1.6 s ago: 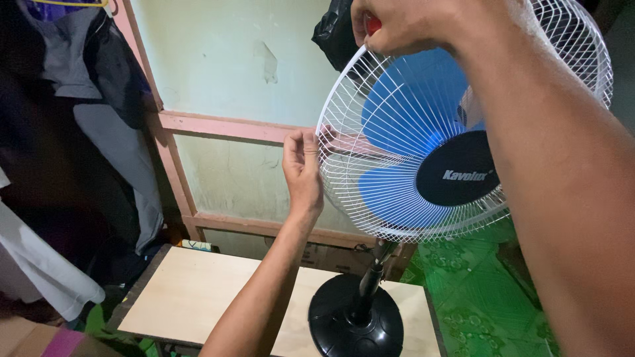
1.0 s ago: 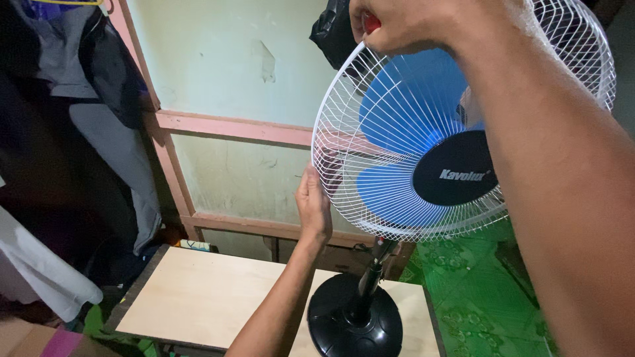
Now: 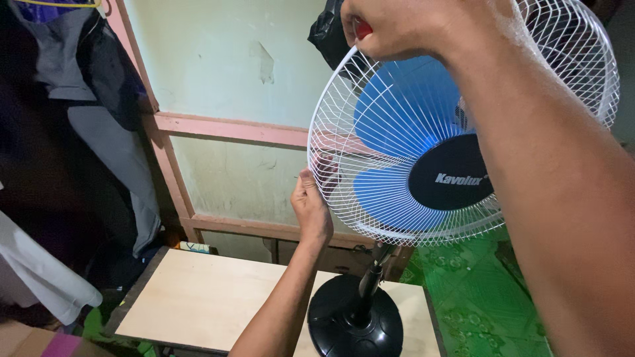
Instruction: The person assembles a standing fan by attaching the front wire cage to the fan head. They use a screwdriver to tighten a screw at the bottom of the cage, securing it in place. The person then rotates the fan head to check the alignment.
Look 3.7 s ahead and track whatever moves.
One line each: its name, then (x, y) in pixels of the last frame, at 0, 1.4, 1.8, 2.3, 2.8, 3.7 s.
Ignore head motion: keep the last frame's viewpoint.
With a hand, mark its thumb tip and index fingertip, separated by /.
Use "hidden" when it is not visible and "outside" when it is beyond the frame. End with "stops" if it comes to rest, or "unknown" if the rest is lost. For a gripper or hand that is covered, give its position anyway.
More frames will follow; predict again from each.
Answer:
red-handled screwdriver: (362, 29) (358, 22) (360, 19) outside outside outside
left hand: (305, 171)/(326, 166) (343, 77)/(350, 67) (340, 71)/(345, 70) (334, 72)/(340, 73) stops
right hand: (364, 52)/(360, 41) (367, 51)/(357, 37) (368, 46)/(356, 34) (399, 18)/(400, 10) (422, 7)/(429, 9) (421, 1)/outside

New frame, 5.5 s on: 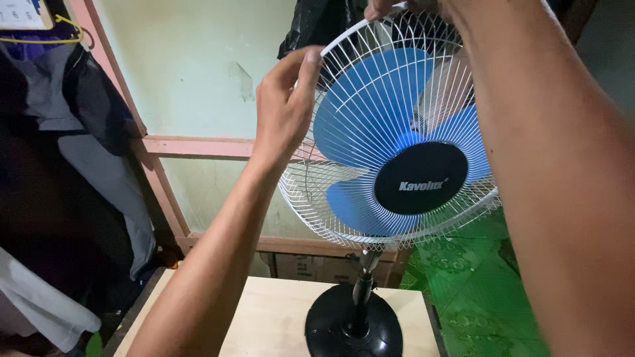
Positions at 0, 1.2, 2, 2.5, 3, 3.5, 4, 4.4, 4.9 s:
left hand: (314, 55)/(320, 52) (337, 22)/(343, 38) (332, 25)/(336, 38) (333, 25)/(337, 41) (334, 29)/(335, 41) (334, 30)/(339, 42) (330, 26)/(334, 39) (325, 25)/(330, 41) (333, 31)/(335, 49)

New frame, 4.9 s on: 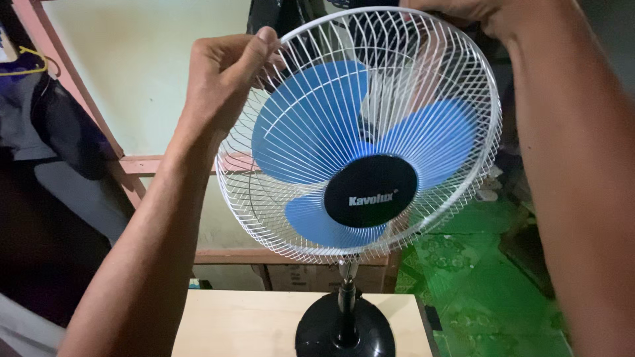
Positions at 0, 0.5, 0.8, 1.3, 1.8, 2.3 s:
white wire front fan cage: (365, 155) (365, 152) (353, 150) (362, 149) (370, 148) (376, 153)
red-handled screwdriver: hidden hidden (476, 20) (495, 19) (511, 18) (523, 34)
left hand: (267, 41)/(278, 57) (268, 37)/(277, 51) (252, 45)/(258, 54) (228, 81)/(244, 73) (216, 108)/(235, 98) (217, 127)/(234, 110)
right hand: (412, 1)/(425, 15) (420, 5)/(432, 18) (435, 25)/(442, 29) (454, 19)/(465, 21) (464, 11)/(474, 15) (485, 34)/(496, 27)

